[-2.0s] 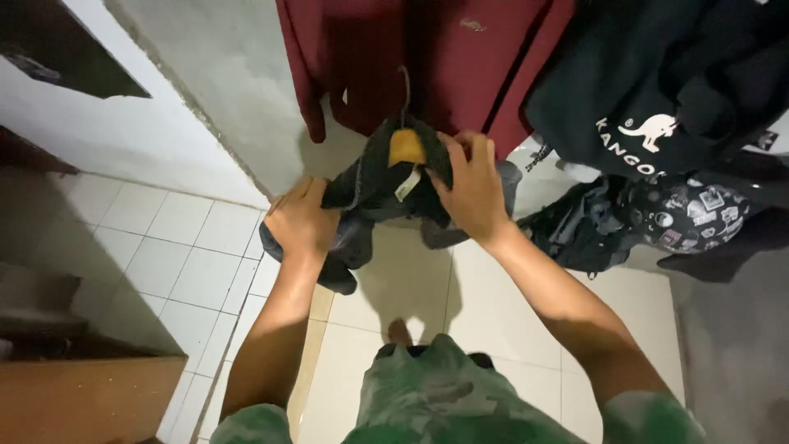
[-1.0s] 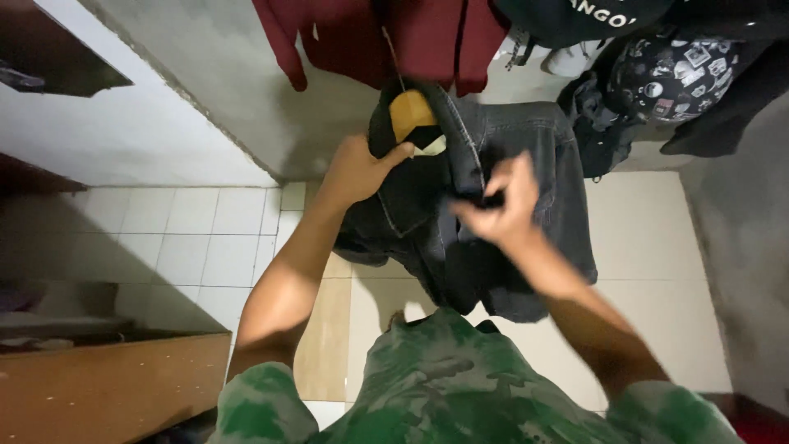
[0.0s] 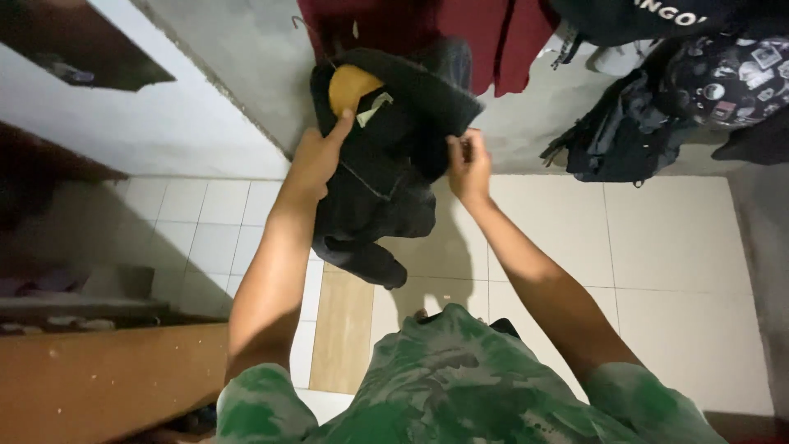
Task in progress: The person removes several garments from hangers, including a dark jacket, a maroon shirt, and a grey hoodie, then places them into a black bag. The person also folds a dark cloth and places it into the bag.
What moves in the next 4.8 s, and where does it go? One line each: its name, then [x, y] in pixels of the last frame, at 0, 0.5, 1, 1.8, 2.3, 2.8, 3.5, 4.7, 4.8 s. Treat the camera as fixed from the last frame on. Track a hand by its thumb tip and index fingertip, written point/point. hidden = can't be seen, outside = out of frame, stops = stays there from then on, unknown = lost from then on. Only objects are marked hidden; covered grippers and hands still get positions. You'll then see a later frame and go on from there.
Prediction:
dark denim jacket on a wooden hanger: [388, 160] [390, 182] [417, 202] [438, 210] [461, 207] [499, 212] [491, 235] [499, 223] [502, 222]
left hand: [358, 102]/[325, 130] [360, 114]/[311, 106] [409, 171]/[407, 174] [439, 178]/[429, 190] [466, 197]/[457, 190] [501, 201]/[497, 196] [486, 218]/[497, 218] [487, 219]/[487, 214] [488, 218]/[489, 214]
right hand: [451, 137]/[456, 139] [426, 176]/[430, 177] [425, 181]/[430, 180] [441, 195]/[449, 183] [459, 198]/[471, 194] [507, 208]/[507, 207] [503, 228]/[505, 220] [495, 219]/[494, 222] [498, 223]/[498, 223]

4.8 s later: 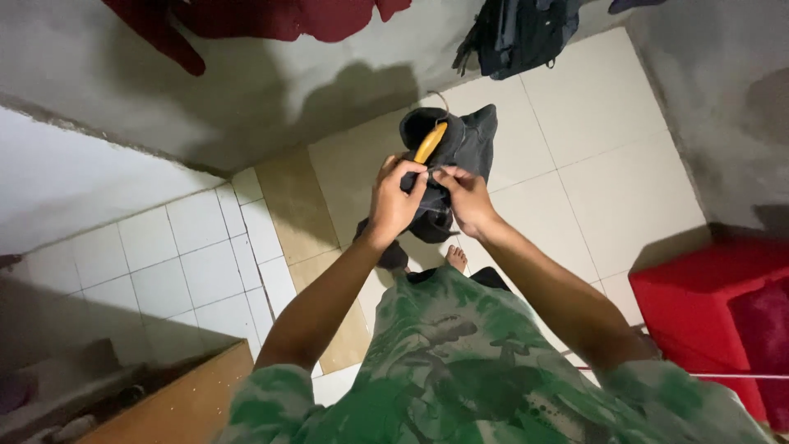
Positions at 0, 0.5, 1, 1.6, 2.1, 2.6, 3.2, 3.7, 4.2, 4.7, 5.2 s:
dark denim jacket on a wooden hanger: [439, 170] [438, 171] [439, 167] [445, 174] [421, 174] [408, 146] [406, 213] [433, 196] [411, 169] [386, 127] [341, 125]
left hand: [424, 175]/[423, 170] [428, 181]/[429, 179] [433, 169]/[425, 162] [434, 159]/[422, 160] [423, 168]/[388, 75] [351, 147]/[327, 157] [368, 186]/[358, 170] [354, 176]/[333, 169] [401, 143]/[374, 88] [335, 33]/[288, 8] [241, 55]/[218, 53]
right hand: [436, 171]/[436, 170] [433, 177]/[433, 180] [439, 165]/[446, 158] [439, 176]/[457, 176] [478, 149]/[498, 68] [472, 112]/[455, 51] [461, 169]/[460, 174] [486, 116]/[469, 112] [458, 130]/[457, 123] [402, 174]/[399, 161] [396, 145]/[397, 136]

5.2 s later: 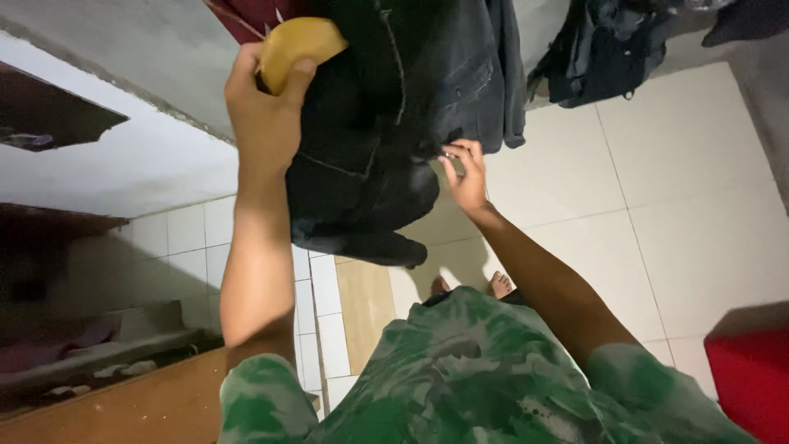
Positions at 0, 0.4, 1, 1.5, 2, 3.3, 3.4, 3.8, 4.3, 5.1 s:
dark denim jacket on a wooden hanger: [388, 130] [379, 140] [373, 148] [373, 150] [376, 146] [443, 193] [450, 190] [457, 183] [437, 178] [431, 178]
left hand: [305, 59]/[288, 58] [335, 78]/[318, 67] [274, 74]/[264, 72] [284, 84]/[276, 84] [296, 106]/[283, 94] [420, 153]/[400, 148] [427, 155]/[407, 149] [436, 151]/[415, 145] [413, 143]/[393, 144] [369, 135]/[357, 137]
right hand: [443, 156]/[444, 148] [418, 162]/[428, 159] [407, 207]/[408, 183] [403, 176]/[408, 147] [401, 161]/[398, 148] [472, 218]/[476, 212] [473, 213]/[475, 204] [465, 197]/[466, 197] [441, 196]/[444, 190] [495, 205]/[496, 197]

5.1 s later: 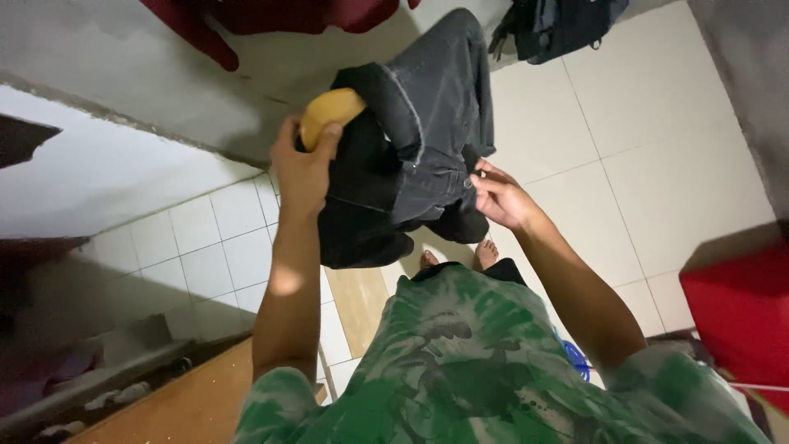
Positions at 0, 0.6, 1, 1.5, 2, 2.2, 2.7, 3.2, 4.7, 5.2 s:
dark denim jacket on a wooden hanger: [407, 160] [406, 148] [392, 163] [325, 153] [312, 73] [259, 11] outside outside [387, 26] [379, 31]
maroon jacket on a hanger: [284, 17] [284, 17] [284, 17] [284, 17] [284, 17] [284, 17] outside outside outside hidden
left hand: [334, 125]/[320, 128] [330, 107]/[322, 113] [339, 110]/[311, 97] [262, 145]/[235, 100] [212, 54]/[198, 47] outside outside outside outside unknown
right hand: [475, 178]/[476, 169] [475, 175]/[482, 176] [446, 190]/[443, 164] [353, 88]/[357, 47] outside outside unknown

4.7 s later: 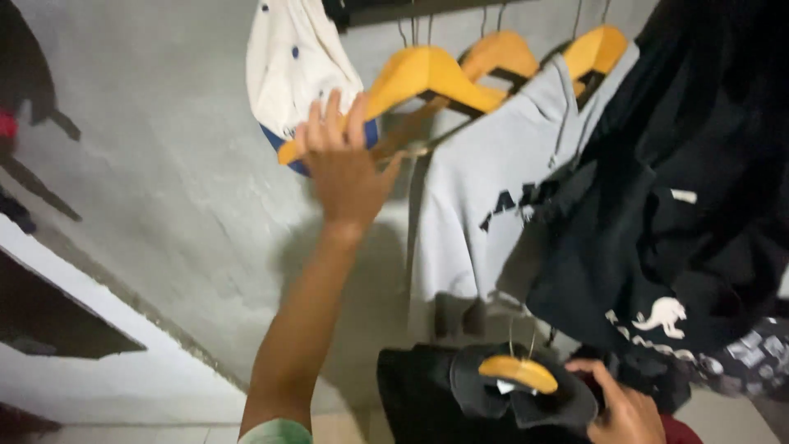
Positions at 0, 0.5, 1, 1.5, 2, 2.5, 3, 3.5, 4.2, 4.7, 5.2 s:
dark denim jacket on a wooden hanger: [481, 401] [467, 391] [456, 384] [447, 377] outside outside outside hidden hidden hidden hidden
maroon jacket on a hanger: [676, 430] hidden hidden hidden outside outside outside outside outside outside outside
bunch of empty wooden hangers: [425, 92] [424, 90] [398, 73] [334, 195] [312, 355] outside outside outside outside outside outside
left hand: [405, 152]/[362, 103] [395, 105]/[383, 59] [349, 75]/[349, 49] [314, 212]/[293, 189] [251, 406]/[227, 403] outside outside outside outside outside unknown

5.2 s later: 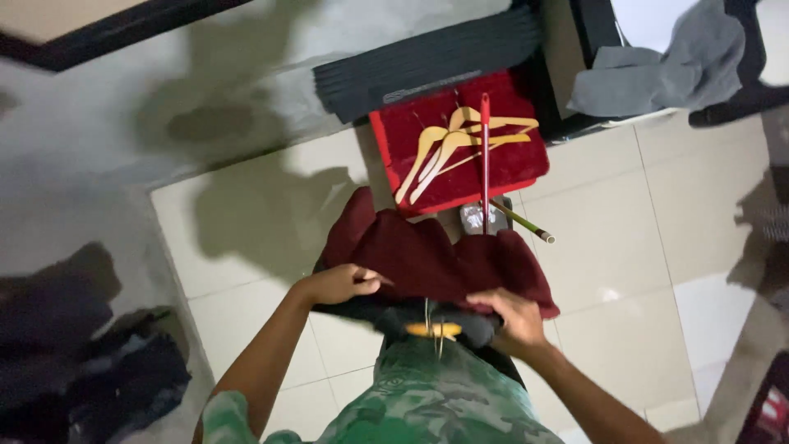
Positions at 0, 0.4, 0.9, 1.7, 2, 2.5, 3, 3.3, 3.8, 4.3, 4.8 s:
dark denim jacket on a wooden hanger: [419, 323] outside outside outside outside outside outside stops
maroon jacket on a hanger: [432, 261] [382, 401] outside outside outside outside outside outside outside outside outside
left hand: [389, 284]/[394, 282] outside/[358, 405] outside outside outside outside outside outside outside outside outside
right hand: [474, 317]/[470, 301] [454, 407]/[440, 401] outside outside outside outside outside outside outside outside outside

